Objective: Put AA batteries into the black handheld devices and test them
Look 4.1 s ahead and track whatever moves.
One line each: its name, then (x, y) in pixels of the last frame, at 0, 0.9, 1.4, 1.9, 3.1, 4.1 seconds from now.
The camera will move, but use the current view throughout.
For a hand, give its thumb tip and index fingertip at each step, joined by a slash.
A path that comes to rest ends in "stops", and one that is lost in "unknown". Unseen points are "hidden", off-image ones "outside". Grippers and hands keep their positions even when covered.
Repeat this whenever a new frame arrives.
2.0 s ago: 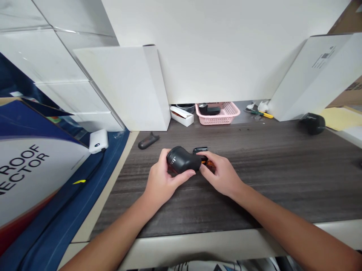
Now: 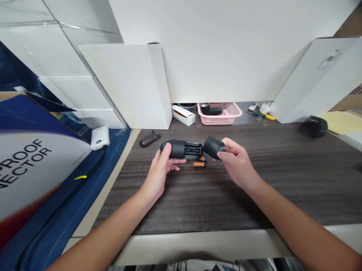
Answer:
black handheld lint remover: (181, 149) (190, 151) (188, 163) (189, 165) (192, 163) (184, 174)
black battery cover: (214, 147) (208, 153) (208, 162) (208, 163) (219, 165) (213, 179)
left hand: (171, 144)/(177, 148) (175, 145)/(195, 159) (187, 159)/(188, 164) (185, 157)/(190, 167) (172, 163)/(185, 161) (155, 171)/(184, 164)
right hand: (217, 154)/(222, 155) (208, 162)/(203, 145) (213, 160)/(200, 153) (201, 172)/(197, 155) (205, 179)/(209, 156) (209, 193)/(203, 167)

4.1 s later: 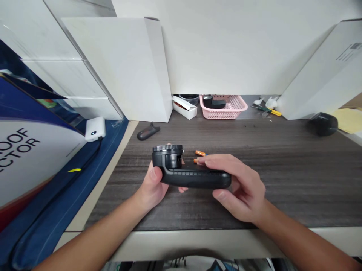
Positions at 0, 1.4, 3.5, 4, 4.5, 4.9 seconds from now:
black handheld lint remover: (184, 173) (184, 178) hidden (114, 130) stops
black battery cover: (216, 179) (219, 187) hidden hidden hidden hidden
black handheld lint remover: (214, 102) (214, 102) (214, 102) (217, 99) (218, 98) (206, 98)
left hand: (150, 170)/(183, 161) (150, 182)/(178, 162) (125, 121)/(117, 112) unknown
right hand: (211, 196)/(206, 167) (216, 207)/(207, 174) (235, 107)/(232, 107) unknown

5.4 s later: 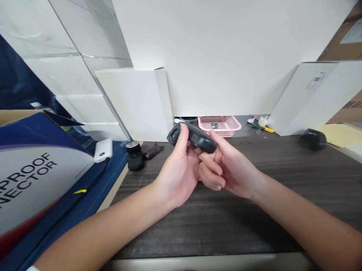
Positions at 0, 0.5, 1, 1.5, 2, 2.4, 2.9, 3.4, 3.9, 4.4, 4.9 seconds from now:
orange and blue AA battery: hidden hidden hidden hidden hidden hidden hidden hidden (199, 180) (203, 170) (197, 174)
black handheld lint remover: (192, 137) (201, 137) (205, 151) (191, 141) (194, 177) (193, 201) (194, 197) (193, 168) (184, 171) (182, 170) (186, 171)
black battery cover: (206, 143) (203, 138) (207, 152) (206, 164) (195, 165) (187, 165) (180, 166) (180, 176) (180, 185) (181, 183) (185, 198)
left hand: (184, 123)/(217, 146) (187, 127)/(220, 140) (204, 140)/(226, 173) (199, 142)/(216, 151) (205, 211)/(206, 188) (189, 185)/(194, 176) (180, 185)/(184, 167) (190, 191)/(194, 165) (186, 169)/(190, 171) (188, 172)/(188, 170) (190, 179)/(192, 170)
right hand: (214, 129)/(223, 176) (204, 159)/(208, 132) (205, 167)/(202, 149) (219, 154)/(215, 132) (206, 195)/(202, 161) (206, 203)/(200, 180) (210, 198)/(205, 199) (205, 180)/(204, 171) (199, 181)/(200, 179) (205, 171)/(199, 170) (200, 175)/(197, 171)

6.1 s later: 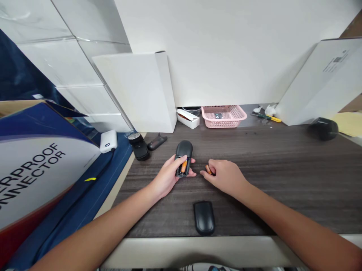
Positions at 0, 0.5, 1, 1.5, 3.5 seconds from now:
orange and blue AA battery: (209, 170) (193, 168) (192, 164) hidden hidden
black handheld lint remover: (183, 157) (188, 158) (188, 159) (202, 157) (206, 156)
left hand: (189, 156)/(191, 158) (194, 163)/(196, 158) (197, 168)/(197, 161) (199, 174)/(202, 158) unknown
right hand: (205, 172)/(215, 176) (195, 176)/(209, 186) (201, 168)/(199, 179) (198, 170)/(205, 153) (212, 148)/(208, 166)

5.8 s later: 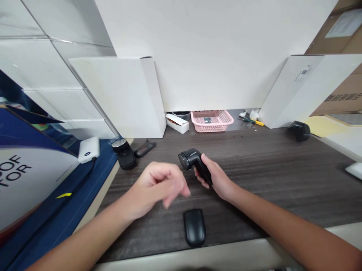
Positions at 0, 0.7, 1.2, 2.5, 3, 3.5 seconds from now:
black handheld lint remover: (195, 163) (190, 165) (187, 167) (189, 165) (189, 165) (191, 163)
right hand: (201, 154)/(197, 170) (196, 162)/(196, 174) (194, 170)/(190, 167) (197, 166)/(190, 164) stops

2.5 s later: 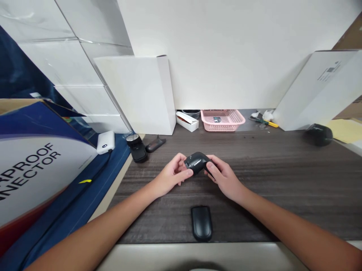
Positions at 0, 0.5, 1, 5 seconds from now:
black handheld lint remover: (198, 162) (199, 161) (200, 160) (202, 155)
left hand: (192, 168)/(189, 167) (191, 166)/(190, 167) (196, 175)/(190, 160) unknown
right hand: (206, 163)/(199, 160) (206, 162)/(200, 160) (207, 160)/(201, 159) (209, 153)/(206, 161)

